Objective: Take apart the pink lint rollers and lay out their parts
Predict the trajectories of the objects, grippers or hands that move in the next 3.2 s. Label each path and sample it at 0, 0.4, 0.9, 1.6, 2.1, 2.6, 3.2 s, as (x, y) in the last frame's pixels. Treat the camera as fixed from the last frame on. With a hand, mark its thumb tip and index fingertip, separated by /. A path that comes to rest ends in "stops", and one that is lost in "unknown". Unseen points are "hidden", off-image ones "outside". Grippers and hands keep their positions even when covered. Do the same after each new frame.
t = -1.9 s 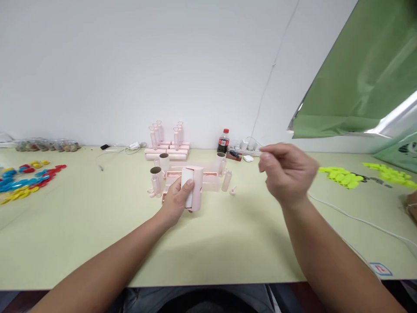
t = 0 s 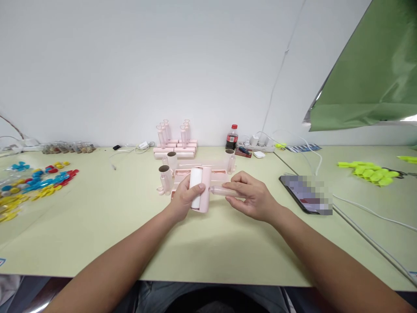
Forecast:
pink lint roller head with white roll: (200, 189) (203, 190) (198, 184) (192, 179) (197, 182) stops
translucent pink roller handle: (225, 190) (226, 193) (227, 184) (221, 177) (223, 183) stops
pink handle cap with hanging loop: hidden hidden hidden (246, 174) (242, 188) stops
left hand: (279, 183)/(277, 180) (284, 188)/(278, 181) (280, 191)/(284, 179) (268, 182)/(276, 173) (271, 187)/(280, 180) (273, 188)/(281, 181) (279, 191)/(280, 182)
right hand: (302, 196)/(294, 187) (299, 197)/(293, 190) (315, 173)/(315, 180) (316, 174)/(313, 169) (312, 183)/(301, 184) (317, 176)/(302, 193) (316, 174)/(311, 196)

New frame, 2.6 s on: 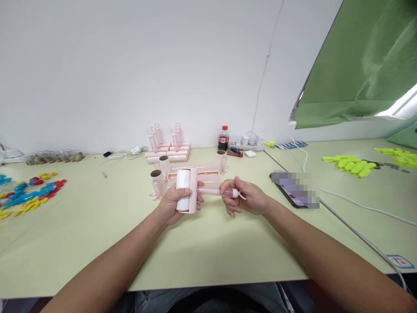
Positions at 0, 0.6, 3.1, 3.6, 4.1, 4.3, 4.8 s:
pink lint roller head with white roll: (187, 190) (188, 192) (186, 197) (190, 192) (187, 195) (193, 198) (223, 170)
translucent pink roller handle: (216, 190) (217, 191) (217, 192) (219, 187) (216, 190) (221, 199) (238, 190)
pink handle cap with hanging loop: (237, 193) (237, 192) (239, 190) (239, 186) (236, 188) (240, 201) (250, 210)
left hand: (266, 190)/(273, 183) (272, 194)/(273, 184) (271, 187)/(267, 180) (269, 186)/(266, 178) (270, 187)/(267, 178) (277, 194)/(271, 180) (277, 170)/(278, 173)
right hand: (308, 176)/(295, 194) (307, 175)/(303, 196) unknown

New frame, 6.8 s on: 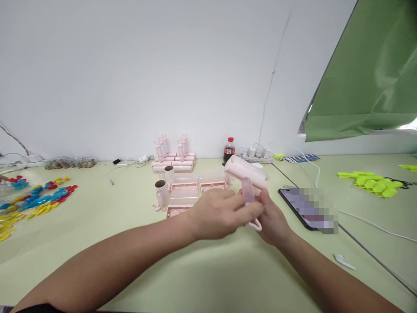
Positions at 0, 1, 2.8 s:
pink lint roller head with white roll: (246, 171) (219, 151) (220, 157)
translucent pink roller handle: (249, 195) (219, 140) (221, 147)
pink handle cap with hanging loop: (255, 223) (219, 131) (221, 139)
white wireless earbud: (343, 261) (343, 261) (309, 233)
left hand: (319, 209)/(328, 207) (282, 139)/(281, 135) (288, 233)/(290, 232)
right hand: (332, 187)/(314, 198) (294, 219)/(292, 222) (411, 251)/outside

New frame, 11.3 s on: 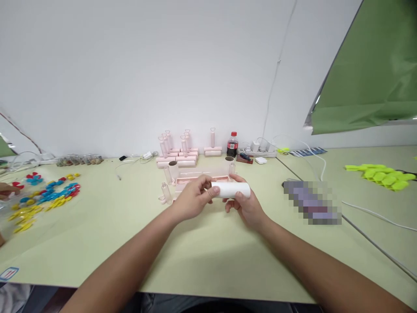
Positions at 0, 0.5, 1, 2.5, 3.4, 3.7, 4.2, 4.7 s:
white adhesive paper roll: (231, 190) (236, 186) (235, 189) (229, 218) (229, 216) (229, 212) (232, 206) (234, 202)
round pink roll end cap: hidden hidden (195, 209) (220, 199) (223, 201) (225, 196) (229, 190) (234, 185)
round pink roll end cap: hidden hidden hidden hidden hidden hidden (186, 205) (210, 201)
left hand: (292, 184)/(289, 183) (277, 196)/(280, 192) (266, 208)/(265, 216) (293, 203)/(285, 202) (294, 212)/(294, 201) (291, 213)/(286, 182) (252, 208)/(248, 213) (279, 211)/(274, 215)
right hand: (307, 191)/(301, 178) (304, 185)/(315, 172) (302, 191)/(308, 177) (289, 217)/(288, 208) (290, 217)/(287, 206) (291, 212)/(292, 205) (294, 202)/(297, 200) (297, 196)/(302, 198)

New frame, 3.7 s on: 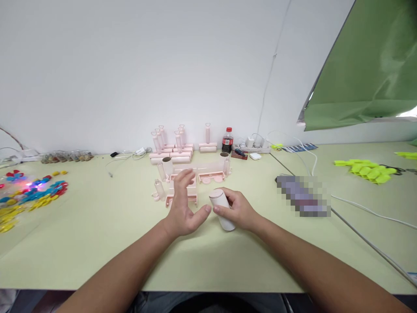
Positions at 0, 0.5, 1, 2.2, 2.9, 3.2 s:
white adhesive paper roll: (222, 210) (225, 204) (226, 200) (219, 191) (221, 186) (220, 189)
round pink roll end cap: (216, 194) (221, 188) (225, 182) (236, 196) (238, 190) hidden
round pink roll end cap: hidden (174, 204) (199, 199) (203, 187) (206, 181) (210, 198)
empty pink roller housing: (181, 199) (181, 199) hidden hidden (182, 199) (185, 209)
left hand: (285, 209)/(280, 178) (246, 205)/(242, 211) (273, 208)/(268, 212) (278, 195)/(273, 186) (258, 201)/(261, 200) (263, 208)/(263, 212)
right hand: (285, 208)/(286, 201) (289, 198)/(291, 196) (292, 192)/(296, 195) (299, 186)/(299, 185) (302, 186)/(303, 180) (300, 180)/(300, 180)

